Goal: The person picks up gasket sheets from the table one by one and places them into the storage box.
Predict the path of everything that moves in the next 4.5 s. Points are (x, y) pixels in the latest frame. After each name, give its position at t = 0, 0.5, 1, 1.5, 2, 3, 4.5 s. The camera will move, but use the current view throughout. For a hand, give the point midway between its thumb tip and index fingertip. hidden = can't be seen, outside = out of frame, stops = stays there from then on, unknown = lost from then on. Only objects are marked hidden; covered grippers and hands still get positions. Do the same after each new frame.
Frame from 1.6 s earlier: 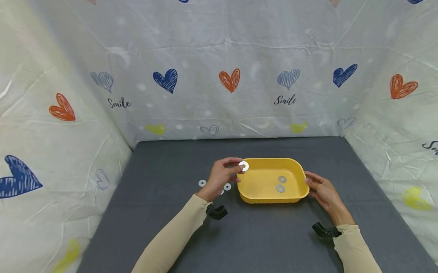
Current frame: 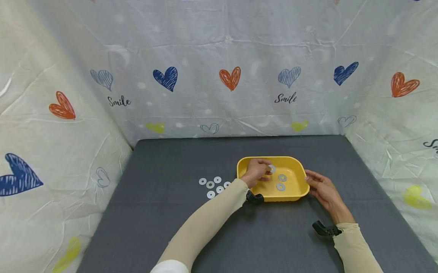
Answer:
silver metal washer: (272, 169) (273, 173) (274, 178) stops
left hand: (257, 165) (258, 169) (257, 172) (256, 171) (257, 166) (254, 174) (212, 172)

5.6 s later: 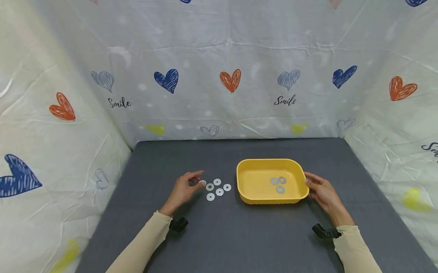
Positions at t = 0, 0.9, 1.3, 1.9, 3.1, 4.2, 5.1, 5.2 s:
silver metal washer: (202, 183) (202, 183) (203, 183) (203, 184) (203, 183) (230, 175) (252, 173) (257, 173)
left hand: (192, 176) (192, 178) (191, 181) (191, 183) (191, 180) (216, 172) (239, 170) (243, 170)

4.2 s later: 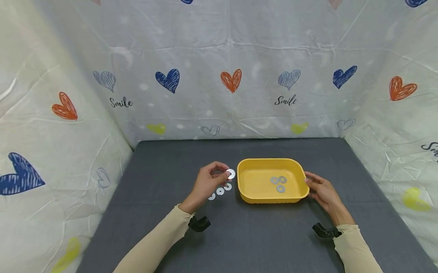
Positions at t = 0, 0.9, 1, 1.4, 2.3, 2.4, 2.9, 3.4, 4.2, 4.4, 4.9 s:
silver metal washer: (231, 174) (253, 172) (257, 173) (267, 176) (274, 185) (273, 185) (272, 190) stops
left hand: (217, 171) (240, 169) (243, 170) (252, 172) (260, 181) (259, 182) (258, 186) (257, 183) (261, 172) (259, 172) (254, 172)

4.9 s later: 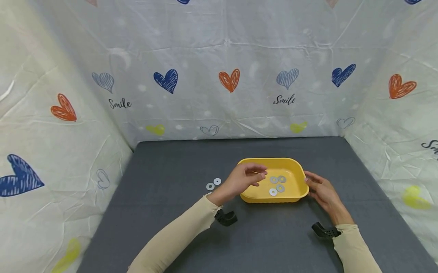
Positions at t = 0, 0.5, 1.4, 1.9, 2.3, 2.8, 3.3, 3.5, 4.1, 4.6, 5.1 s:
left hand: (252, 172) (243, 168) (212, 170) (200, 174) (195, 181) (201, 191) (199, 191) (199, 192) (199, 193) (196, 193) (195, 191)

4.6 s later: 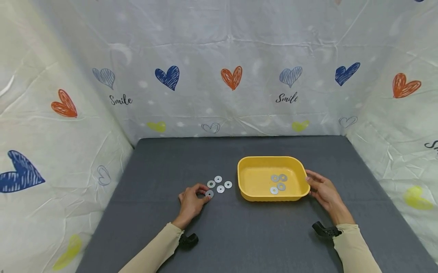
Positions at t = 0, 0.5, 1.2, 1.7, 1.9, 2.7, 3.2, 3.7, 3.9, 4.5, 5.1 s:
silver metal washer: (209, 194) (208, 193) (214, 188) (219, 181) (224, 177) (243, 166) (257, 167) (267, 169) (267, 170) (266, 173) (267, 176)
left hand: (197, 191) (196, 189) (203, 184) (207, 177) (211, 174) (230, 163) (243, 164) (253, 166) (254, 167) (252, 168) (255, 173)

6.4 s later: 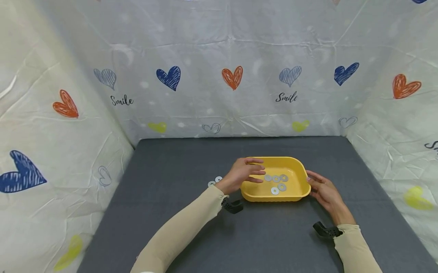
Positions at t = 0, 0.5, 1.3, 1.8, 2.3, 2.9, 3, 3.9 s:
left hand: (250, 164) (242, 168) (227, 168) (214, 172) (203, 174) (200, 180) stops

